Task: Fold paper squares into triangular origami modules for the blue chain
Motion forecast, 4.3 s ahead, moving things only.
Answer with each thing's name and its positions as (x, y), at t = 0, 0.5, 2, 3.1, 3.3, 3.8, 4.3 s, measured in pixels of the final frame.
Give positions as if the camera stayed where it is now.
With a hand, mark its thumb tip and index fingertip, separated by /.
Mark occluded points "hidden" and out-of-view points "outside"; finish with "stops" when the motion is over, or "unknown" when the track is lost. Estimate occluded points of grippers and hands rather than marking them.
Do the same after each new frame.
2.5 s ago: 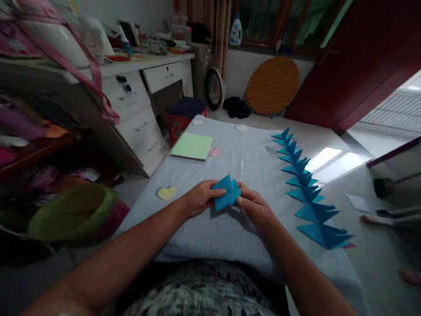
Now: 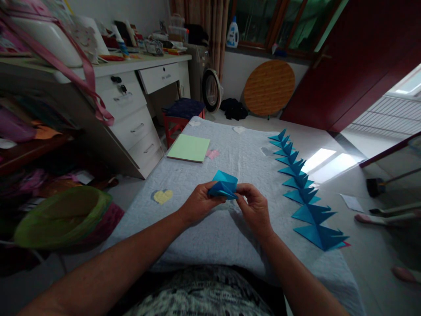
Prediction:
blue folded origami paper: (224, 185) (223, 194) (213, 208) (223, 189) stops
left hand: (228, 199)/(227, 193) (232, 204)/(233, 201) (224, 191)/(219, 194) (227, 203)/(229, 184) (226, 199)/(227, 193) (226, 200)/(225, 192) (228, 200)/(226, 199)
right hand: (235, 195)/(235, 192) (234, 196)/(234, 193) (229, 206)/(228, 210) (234, 196)/(233, 196) (232, 198)/(228, 197) (231, 199)/(224, 191) (231, 199)/(225, 197)

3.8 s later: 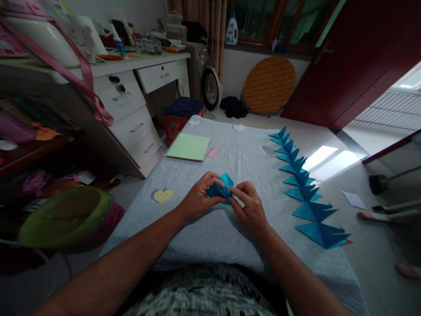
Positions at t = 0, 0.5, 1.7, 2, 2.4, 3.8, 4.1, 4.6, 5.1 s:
blue folded origami paper: (222, 188) (222, 187) (224, 188) (224, 188) (225, 187) (227, 195) (226, 199) (225, 200) (225, 202)
left hand: (226, 199)/(225, 190) (228, 198)/(226, 197) (227, 199)/(226, 197) (224, 196)/(223, 193) (224, 198)/(228, 198) (224, 203)/(226, 203) (224, 207)/(227, 206) (229, 207)/(228, 207) (229, 211)/(226, 210)
right hand: (231, 197)/(224, 190) (230, 197)/(225, 195) (234, 198)/(226, 197) (233, 196)/(228, 195) (231, 196)/(228, 197) (234, 189)/(231, 199) (232, 192)/(230, 199) (231, 195)/(229, 200) (229, 197)/(232, 203)

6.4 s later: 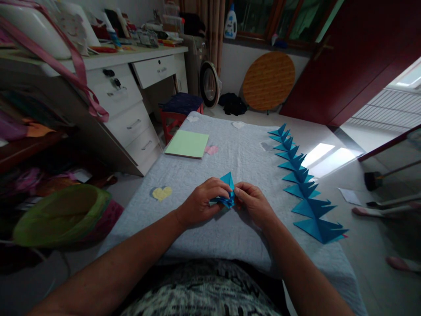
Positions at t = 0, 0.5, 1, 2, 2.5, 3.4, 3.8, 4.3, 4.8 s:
left hand: (226, 202)/(229, 202) (227, 206)/(230, 200) (229, 204)/(223, 187) (224, 198)/(225, 189) (228, 205)/(230, 194) (223, 204)/(232, 190) (222, 202)/(229, 194) (226, 199)/(230, 194) (227, 202)/(224, 203)
right hand: (233, 188)/(233, 196) (235, 191)/(232, 196) (233, 192)/(233, 195) (232, 193)/(233, 194) (233, 192)/(233, 194) (231, 193)/(233, 191) (231, 194)/(234, 194) (241, 183)/(235, 191) (230, 194)/(234, 198)

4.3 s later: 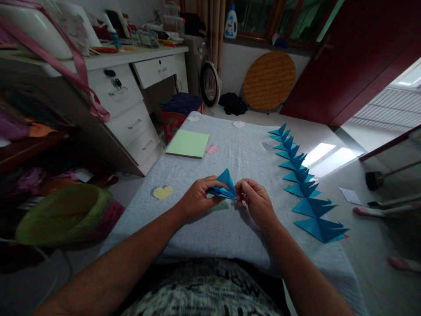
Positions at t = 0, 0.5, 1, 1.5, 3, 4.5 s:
blue folded origami paper: (224, 187) (224, 189) (223, 191) (226, 196) (224, 190) (220, 189)
left hand: (227, 198)/(230, 193) (227, 201)/(224, 203) (228, 204)/(227, 203) (229, 211)/(229, 209) (226, 201)/(229, 197) (222, 194)/(223, 183)
right hand: (241, 182)/(236, 190) (230, 193)/(234, 197) (229, 196)/(233, 198) (232, 191)/(232, 198) (231, 194)/(234, 190) (234, 194)/(226, 191)

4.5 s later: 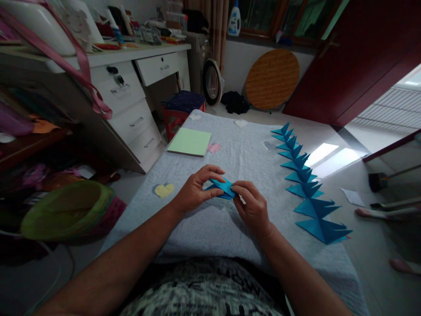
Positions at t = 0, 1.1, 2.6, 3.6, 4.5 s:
blue folded origami paper: (222, 188) (217, 202) (218, 199) (222, 191) (215, 201)
left hand: (224, 193)/(225, 182) (225, 193)/(228, 194) (225, 193)/(226, 196) (221, 187)/(221, 186) (221, 187)/(222, 175)
right hand: (236, 193)/(228, 190) (229, 196)/(221, 193) (226, 199)/(219, 197) (236, 193)/(228, 195) (228, 199)/(227, 199)

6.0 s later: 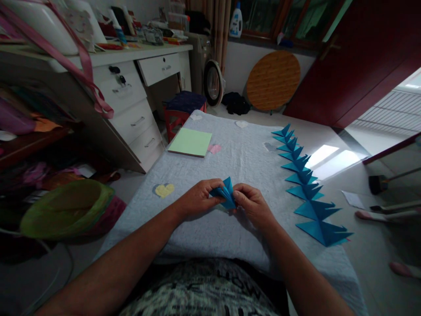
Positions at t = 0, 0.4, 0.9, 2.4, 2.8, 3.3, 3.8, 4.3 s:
blue folded origami paper: (226, 193) (225, 196) (225, 195) (234, 205) (235, 203) (228, 194) stops
left hand: (227, 200)/(226, 201) (227, 202)/(227, 204) (228, 202)/(229, 206) (234, 210)/(241, 216) (231, 211)/(239, 216) (231, 199)/(234, 200) (230, 196)/(236, 190) (230, 199)/(240, 185)
right hand: (232, 192)/(231, 199) (231, 192)/(231, 200) (231, 196)/(233, 201) (237, 191)/(239, 199) (239, 186)/(242, 195) (234, 192)/(236, 199) (232, 193)/(236, 198) (233, 191)/(233, 195)

